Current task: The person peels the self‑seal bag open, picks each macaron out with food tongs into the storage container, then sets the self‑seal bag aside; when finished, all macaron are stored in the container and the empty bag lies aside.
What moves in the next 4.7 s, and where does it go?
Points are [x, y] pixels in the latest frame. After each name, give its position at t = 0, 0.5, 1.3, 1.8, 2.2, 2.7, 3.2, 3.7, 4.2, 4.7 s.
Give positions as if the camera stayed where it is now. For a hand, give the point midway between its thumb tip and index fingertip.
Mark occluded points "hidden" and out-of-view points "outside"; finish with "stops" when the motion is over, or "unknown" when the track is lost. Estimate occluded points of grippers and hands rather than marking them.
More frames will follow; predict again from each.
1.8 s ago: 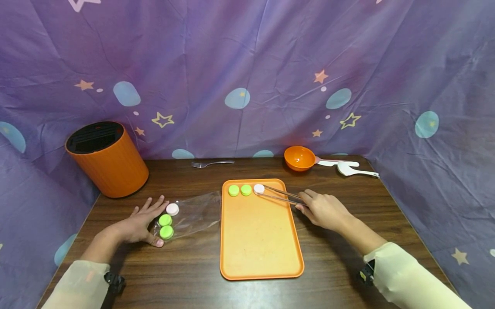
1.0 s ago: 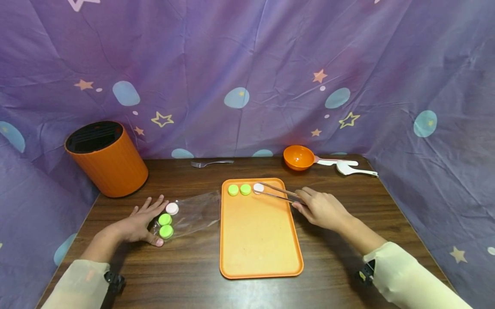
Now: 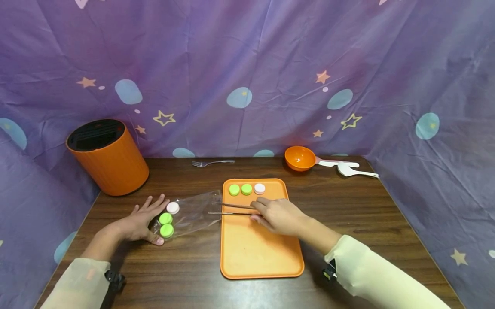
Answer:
metal food tongs: [243, 210] [228, 211] [209, 208] [203, 209] [206, 207] [214, 208] [226, 209] [238, 207] [250, 207] [265, 204]
pale pink macaron: [172, 208] [172, 208] [172, 208] [172, 208] [175, 208] [183, 207] [195, 208] [205, 207] [217, 205] [231, 199]
right hand: [259, 211] [245, 211] [228, 208] [222, 209] [225, 209] [233, 208] [246, 210] [258, 209] [270, 209] [283, 208]

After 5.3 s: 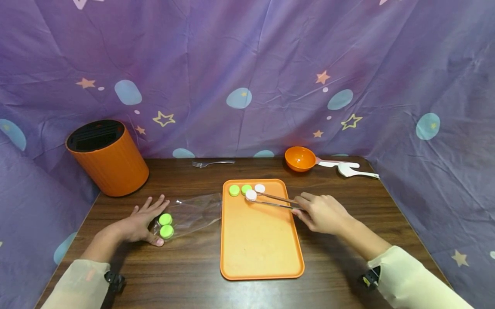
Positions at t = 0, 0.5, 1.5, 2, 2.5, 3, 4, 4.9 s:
metal food tongs: [284, 203] [301, 200] [304, 199] [305, 199] [288, 199] [262, 208] [219, 213] [198, 222]
pale pink macaron: [251, 195] [267, 190] [272, 188] stops
right hand: [300, 206] [316, 204] [320, 203] [320, 202] [303, 202] [277, 208] [238, 212] [219, 219]

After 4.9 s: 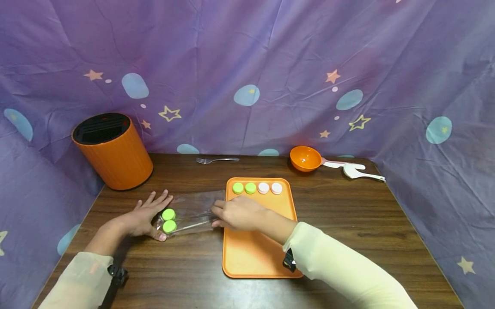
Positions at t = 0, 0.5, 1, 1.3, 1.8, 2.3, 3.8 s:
metal food tongs: [201, 219] [205, 218] [217, 213] [227, 210] [240, 206] [255, 203] [271, 204]
green macaron: [169, 227] [173, 225] [185, 218] [195, 213] [207, 208] [221, 203] [238, 200]
right hand: [222, 217] [226, 216] [237, 211] [247, 210] [258, 206] [272, 204] [286, 205]

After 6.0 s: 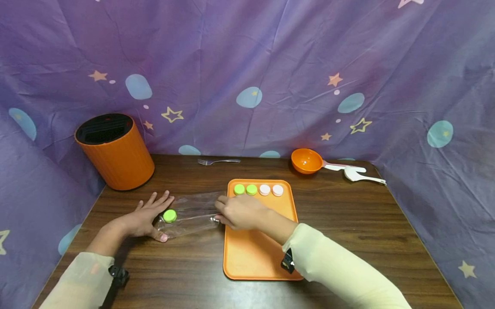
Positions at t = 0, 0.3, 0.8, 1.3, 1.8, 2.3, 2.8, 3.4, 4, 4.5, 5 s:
metal food tongs: [207, 212] [201, 213] [203, 212] [211, 211] [223, 210] [238, 209] [251, 207] [268, 205] [283, 205] stops
green macaron: [169, 215] [169, 215] [171, 215] [179, 214] [191, 211] [205, 208] [218, 207] [234, 200] [249, 199] stops
right hand: [227, 213] [223, 215] [224, 214] [230, 212] [242, 211] [256, 210] [269, 209] [284, 207] [299, 209] stops

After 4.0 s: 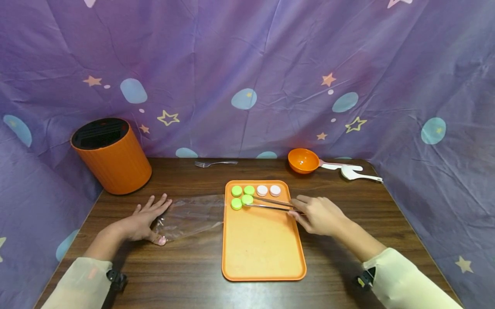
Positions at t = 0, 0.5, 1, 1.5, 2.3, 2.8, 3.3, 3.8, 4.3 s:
metal food tongs: [280, 205] [281, 208] [280, 209] [281, 207] [304, 205] [322, 203] [344, 211] [341, 213] [340, 214]
right hand: [296, 209] [297, 210] [296, 210] [298, 210] [319, 211] [339, 211] [357, 215] [351, 218] [348, 220]

